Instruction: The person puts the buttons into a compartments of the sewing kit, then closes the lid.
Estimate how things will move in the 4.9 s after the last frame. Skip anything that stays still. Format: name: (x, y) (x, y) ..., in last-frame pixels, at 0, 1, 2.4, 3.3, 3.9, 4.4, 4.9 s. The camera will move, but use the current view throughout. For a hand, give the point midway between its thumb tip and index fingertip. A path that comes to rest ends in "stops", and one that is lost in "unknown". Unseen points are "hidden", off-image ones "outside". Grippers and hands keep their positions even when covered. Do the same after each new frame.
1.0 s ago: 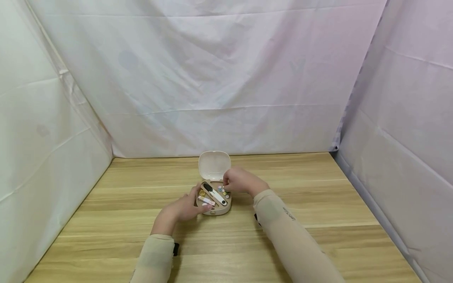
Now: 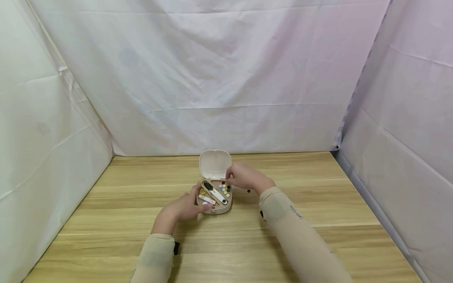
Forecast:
dark purple button: (248, 191) (248, 191) (249, 192) (246, 187) (236, 183) (229, 183) (222, 182)
right hand: (227, 183) (247, 186) (252, 194) (249, 189) (237, 186) (229, 186) (222, 187)

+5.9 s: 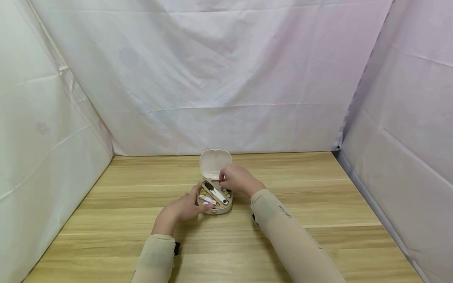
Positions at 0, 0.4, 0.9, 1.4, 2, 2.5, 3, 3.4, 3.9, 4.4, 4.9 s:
yellow button: hidden hidden hidden hidden (257, 189) (257, 187) (257, 188) (257, 188) (257, 188) (247, 180) (241, 177)
right hand: (221, 185) (222, 185) (226, 182) (237, 178) (253, 183) (260, 187) (259, 189) (259, 189) (262, 190) (250, 183) (242, 179)

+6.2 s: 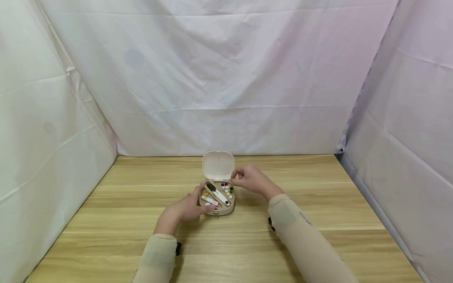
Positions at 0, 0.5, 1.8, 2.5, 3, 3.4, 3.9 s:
yellow button: (231, 179) (223, 184) (226, 188) stops
right hand: (231, 183) (224, 188) (229, 183) (242, 173) (249, 177) (249, 179) (249, 181)

